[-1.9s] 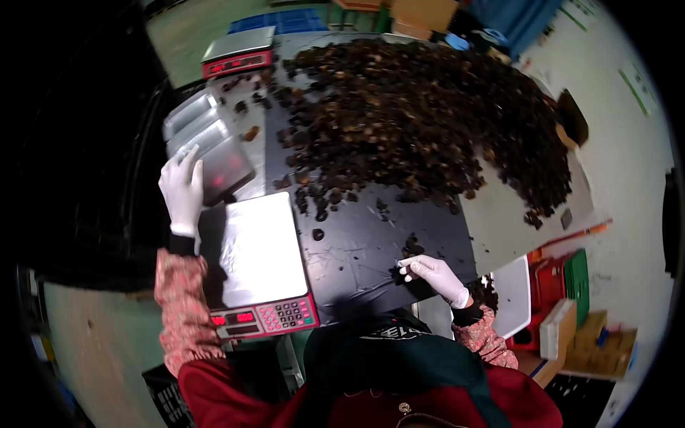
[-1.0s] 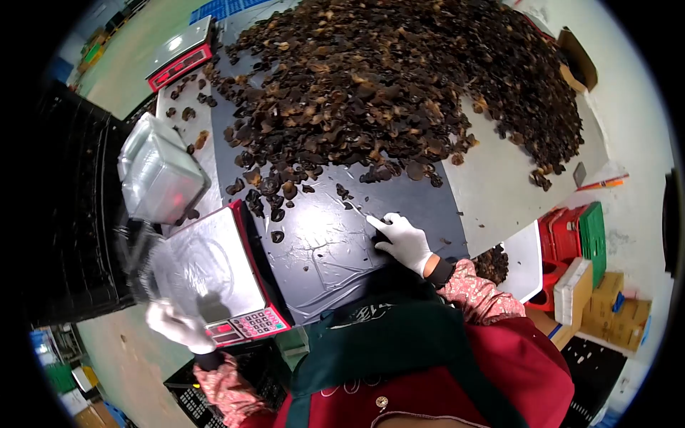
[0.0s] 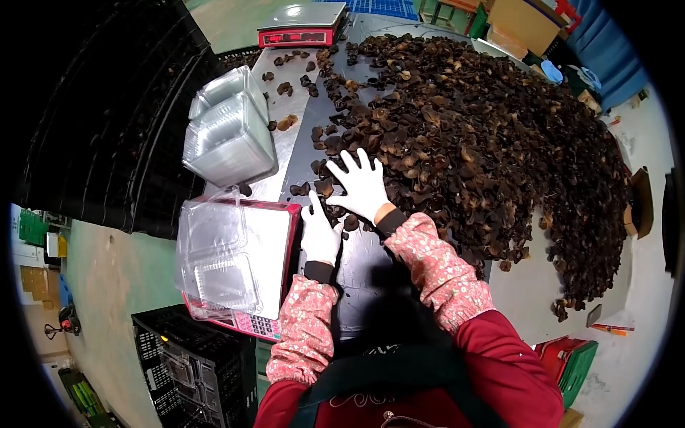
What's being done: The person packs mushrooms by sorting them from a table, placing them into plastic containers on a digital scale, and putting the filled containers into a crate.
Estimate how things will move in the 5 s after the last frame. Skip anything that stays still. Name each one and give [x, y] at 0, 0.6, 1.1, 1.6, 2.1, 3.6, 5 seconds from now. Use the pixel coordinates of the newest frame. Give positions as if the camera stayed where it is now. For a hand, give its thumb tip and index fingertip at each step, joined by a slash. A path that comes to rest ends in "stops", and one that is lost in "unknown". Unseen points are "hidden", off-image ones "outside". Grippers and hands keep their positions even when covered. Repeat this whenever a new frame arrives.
handful of dark mushrooms: [335, 209] [346, 256] [211, 283] [211, 298] [211, 298] [211, 298] hidden
small bunch of brown mushrooms: hidden hidden hidden [383, 235] [345, 224] [253, 263] hidden
handful of dark mushrooms: hidden hidden hidden hidden hidden [401, 231] [236, 266]
left hand: [341, 226]/[310, 191] [339, 259]/[333, 248] [212, 287]/[205, 276] [209, 308]/[190, 279] [211, 299]/[194, 272] [362, 282]/[358, 274] [232, 297]/[211, 263]
right hand: [332, 198]/[332, 162] [367, 269]/[366, 247] [336, 271]/[334, 237] [380, 261]/[384, 236] [333, 255]/[328, 244] [392, 227]/[392, 216] [239, 271]/[235, 244]

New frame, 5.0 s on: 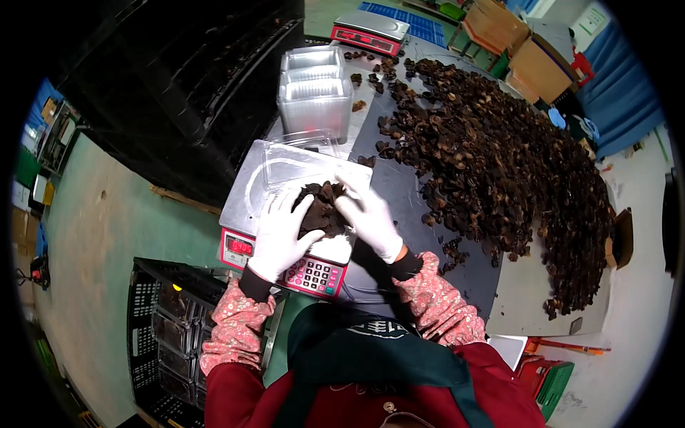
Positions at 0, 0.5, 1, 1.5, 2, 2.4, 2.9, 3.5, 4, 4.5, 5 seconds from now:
small dark mushroom pieces: hidden hidden [455, 252] [478, 265] [445, 249] [442, 255] hidden hidden hidden hidden hidden
brown mushroom piece: hidden hidden hidden hidden hidden hidden [317, 222] [377, 227] [402, 264] [453, 299] hidden
left hand: [316, 233]/[307, 194] [392, 284]/[393, 269] [438, 274]/[439, 266] [442, 241]/[442, 236] [504, 286]/[508, 276] [416, 273]/[421, 263] [271, 235]/[268, 217] [316, 278]/[319, 262] [391, 268]/[394, 269] [411, 296]/[413, 291] [260, 234]/[257, 221]
right hand: [344, 202]/[344, 178] [481, 256]/[478, 253] [461, 247]/[462, 244] [483, 255]/[479, 249] [447, 245]/[448, 240] [449, 241]/[443, 237] [322, 233]/[315, 208] [388, 224]/[383, 225] [412, 260]/[405, 261] [465, 299]/[462, 296] [418, 220]/[418, 207]

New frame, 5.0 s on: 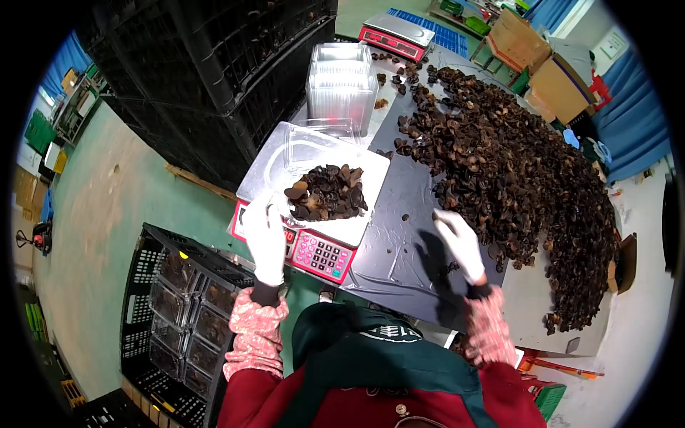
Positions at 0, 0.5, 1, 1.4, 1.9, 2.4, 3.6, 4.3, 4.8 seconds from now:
clear plastic clamshell container: [324, 174] [323, 172] [323, 193] [286, 223] [169, 355] [165, 307] hidden hidden hidden
clear plastic clamshell container: hidden hidden hidden hidden hidden hidden [322, 83] [307, 172] [307, 172]
left hand: [277, 208]/[275, 196] [275, 207]/[275, 190] [285, 220]/[295, 217] [242, 269]/[248, 250] [161, 368]/[161, 363] [137, 318]/[130, 319] [316, 116]/[317, 110] [414, 238]/[418, 234] [423, 213]/[435, 187]
right hand: [429, 212]/[430, 199] [370, 150]/[367, 151] [369, 212]/[365, 226] [337, 266]/[333, 271] [294, 327]/[289, 321] [309, 290]/[307, 283] [437, 247]/[448, 237] [429, 249]/[432, 242] [457, 227]/[463, 216]

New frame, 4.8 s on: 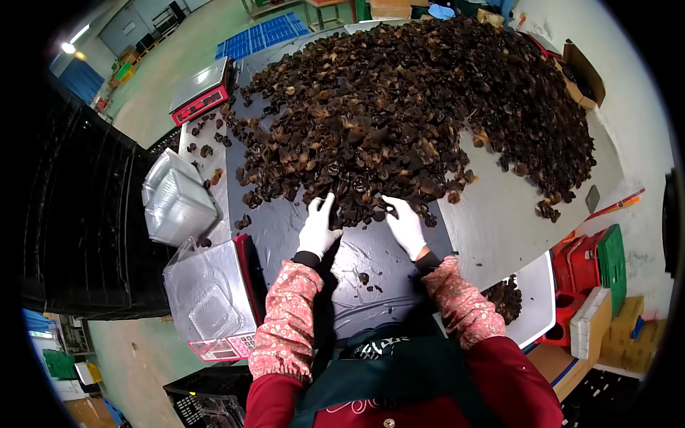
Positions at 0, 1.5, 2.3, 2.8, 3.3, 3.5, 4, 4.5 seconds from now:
handful of dark mushrooms: [359, 209] [255, 270] [199, 322] [204, 314] [204, 314] [204, 314] hidden hidden
small bunch of dark mushrooms: hidden hidden hidden [324, 228] [282, 285] [200, 324] [195, 334] hidden
handful of dark mushrooms: hidden hidden hidden hidden [345, 224] [332, 218] [184, 296] [198, 306]
left hand: [340, 233]/[329, 196] [209, 309]/[199, 292] [214, 319]/[209, 307] [318, 248]/[315, 234] [281, 284]/[275, 274] [207, 321]/[200, 312] [186, 335]/[177, 324] [194, 331]/[175, 317]
right hand: [388, 216]/[385, 198] [251, 268]/[247, 263] [285, 292]/[282, 261] [330, 239]/[325, 204] [347, 233]/[336, 222] [316, 228]/[312, 219] [170, 312]/[170, 301] [202, 326]/[178, 303]

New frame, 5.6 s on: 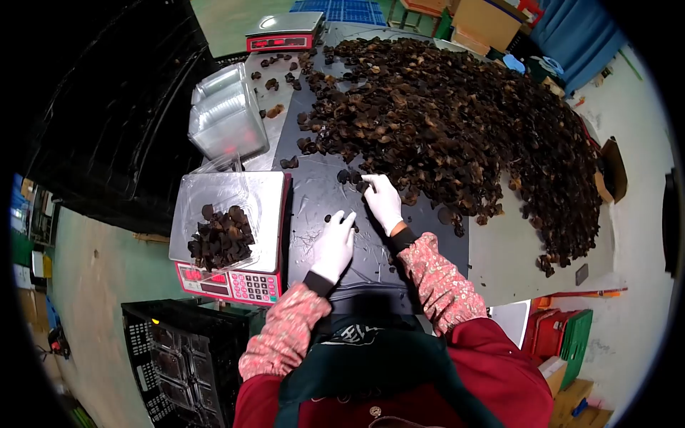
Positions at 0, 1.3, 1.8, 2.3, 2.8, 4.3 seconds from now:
clear plastic clamshell container: [218, 216] [218, 216] [218, 216] [218, 216] [218, 216] [215, 237]
small bunch of dark mushrooms: [359, 182] [205, 218] [204, 219] [204, 219] [204, 219] hidden
left hand: [349, 231]/[351, 218] [200, 241]/[195, 224] [280, 291]/[280, 283] [265, 303]/[267, 294] [211, 300]/[211, 291] [177, 273]/[194, 257]
right hand: [368, 188]/[363, 179] [225, 236]/[210, 228] [364, 223]/[362, 212] [290, 228]/[288, 228] [231, 244]/[221, 209] [240, 199]/[240, 198]

